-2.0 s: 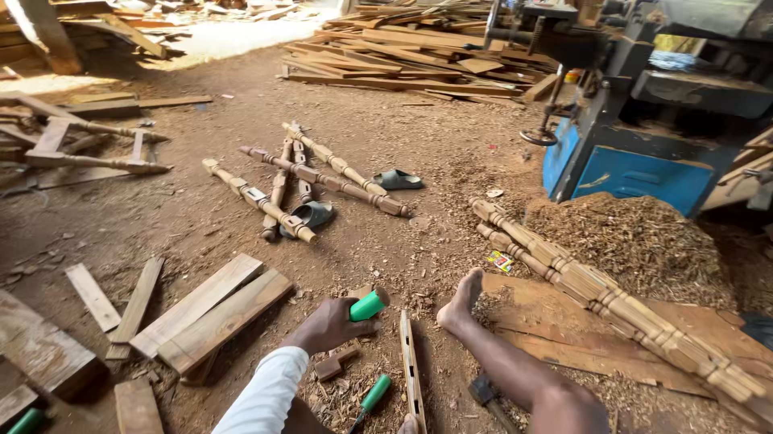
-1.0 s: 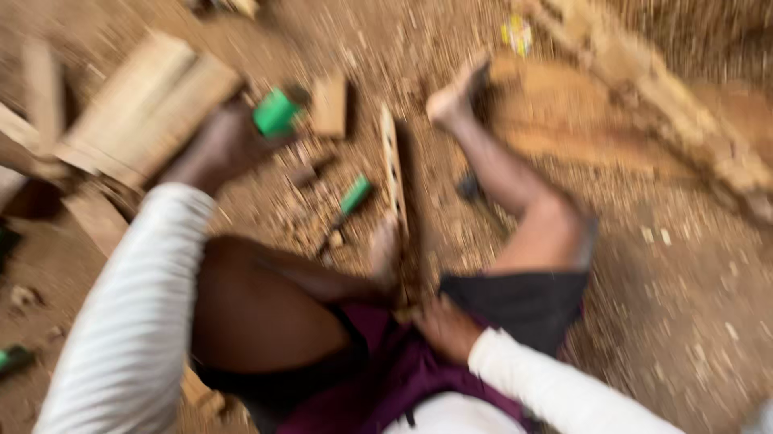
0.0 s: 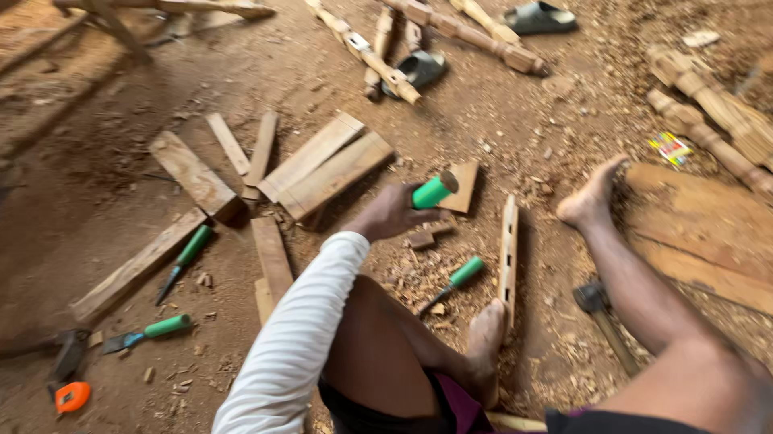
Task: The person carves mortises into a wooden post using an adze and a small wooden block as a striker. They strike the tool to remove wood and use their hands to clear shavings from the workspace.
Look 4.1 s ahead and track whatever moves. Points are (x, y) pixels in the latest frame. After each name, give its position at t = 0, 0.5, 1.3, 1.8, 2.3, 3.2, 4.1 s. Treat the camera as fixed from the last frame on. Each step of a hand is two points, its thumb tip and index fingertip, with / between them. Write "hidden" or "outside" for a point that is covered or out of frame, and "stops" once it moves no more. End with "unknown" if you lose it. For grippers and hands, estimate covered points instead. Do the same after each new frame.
green-handled chisel with a battered wooden end: (431, 193) (426, 198) (405, 208) (436, 210) (422, 204) (381, 207) (391, 205)
narrow wooden post with mortise holes: (508, 263) (508, 263) (508, 263) (511, 256) (502, 279) (503, 270) (505, 286)
left hand: (445, 219)/(430, 202) (441, 222)/(426, 207) (426, 234)/(407, 216) (460, 247)/(446, 212) (438, 239)/(429, 210) (402, 234)/(391, 211) (412, 235)/(401, 208)
right hand: (631, 163)/(609, 174) (636, 159)/(605, 178) (501, 387)/(489, 345) (479, 342)/(480, 317) (507, 351)/(502, 316) (472, 352)/(496, 364) (471, 371)/(493, 374)

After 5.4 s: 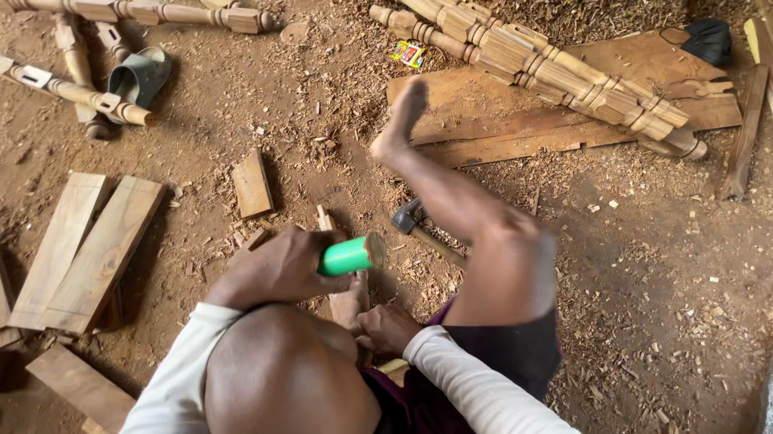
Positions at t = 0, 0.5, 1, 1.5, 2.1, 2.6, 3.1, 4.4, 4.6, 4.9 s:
green-handled chisel with a battered wooden end: (347, 256) (391, 240) (323, 158) (312, 202) (303, 190) (311, 180) (302, 184) (337, 199) (335, 197) (326, 197)
narrow wooden post with mortise holes: (344, 259) (316, 208) stops
adze with a wooden handle: (423, 234) (423, 234) (423, 234) (425, 236) (422, 208) (430, 205) (452, 212) (440, 209) (439, 211) (441, 217)
left hand: (353, 277)/(349, 247) (390, 262)/(382, 233) (354, 161)/(346, 161) (341, 199)/(331, 207) (329, 186)/(321, 186) (337, 175)/(332, 174) (328, 174)/(324, 176) (355, 189)/(350, 194) (358, 190)/(352, 193) (347, 190)/(343, 191)
right hand: (357, 343)/(368, 331) (413, 274)/(431, 266) (441, 243)/(449, 235) (444, 268)/(454, 248) (443, 245)/(448, 247) (419, 222)/(429, 210) (433, 226)/(441, 219) (423, 224)/(432, 218) (418, 226)/(427, 220) (415, 230)/(421, 225)

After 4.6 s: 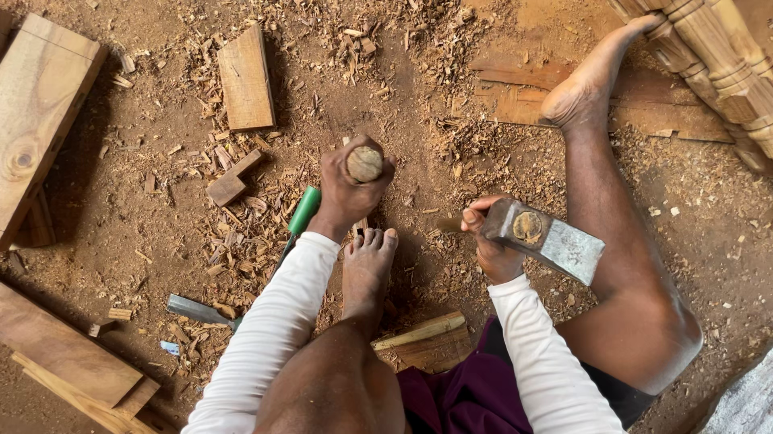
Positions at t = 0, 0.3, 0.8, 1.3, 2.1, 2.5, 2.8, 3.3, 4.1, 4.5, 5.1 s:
green-handled chisel with a battered wooden end: (364, 165) (353, 166) (358, 170) (363, 170) (370, 169) (379, 178) (367, 176) (350, 152) (399, 194) (402, 205) (398, 183)
adze with a wooden handle: (528, 229) (522, 231) (539, 173) (383, 185) (413, 174) (515, 187) (415, 177) (494, 215) (552, 222) (551, 228) (559, 214)
left hand: (396, 160)/(387, 161) (384, 160)/(377, 160) (385, 169)/(376, 170) (377, 191)/(373, 181) (398, 179)/(387, 154) (401, 183)/(390, 174) (388, 180)/(381, 160) (380, 158)/(365, 162) (428, 188)/(412, 194) (433, 209)/(414, 208) (418, 187)/(415, 172)
right hand: (468, 216)/(478, 208) (461, 218)/(467, 209) (457, 208)/(456, 196) (400, 207)/(403, 203) (425, 200)/(420, 185) (425, 189)/(429, 170) (427, 206)/(430, 193) (435, 215)/(437, 210) (494, 212)/(495, 210) (502, 213)/(506, 212) (524, 228)/(520, 182)

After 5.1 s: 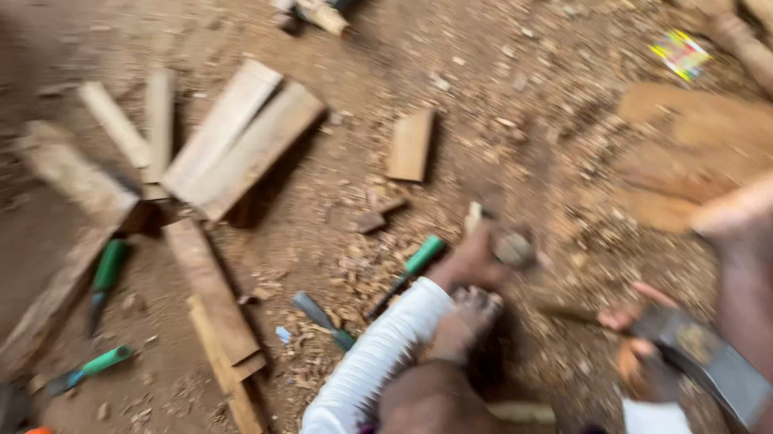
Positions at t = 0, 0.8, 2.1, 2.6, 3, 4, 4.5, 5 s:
green-handled chisel with a battered wooden end: (513, 250) (478, 224) (490, 200) (486, 200) (496, 193) (489, 219) (487, 225) hidden
adze with a wooden handle: (686, 342) (642, 336) (618, 339) (621, 334) (619, 333) (647, 268) (697, 262) (527, 244)
left hand: (531, 259)/(533, 245) (515, 227)/(501, 229) (523, 199)/(508, 199) (518, 199)/(503, 200) (524, 194)/(515, 194) (511, 225)/(506, 221) (513, 232)/(505, 226) (507, 254)/(489, 206)
right hand: (637, 341)/(645, 295) (576, 335)/(594, 286) (552, 338)/(572, 286) (553, 332)/(574, 283) (552, 329)/(574, 281) (554, 286)/(563, 242) (557, 270)/(551, 240) (500, 286)/(517, 273)

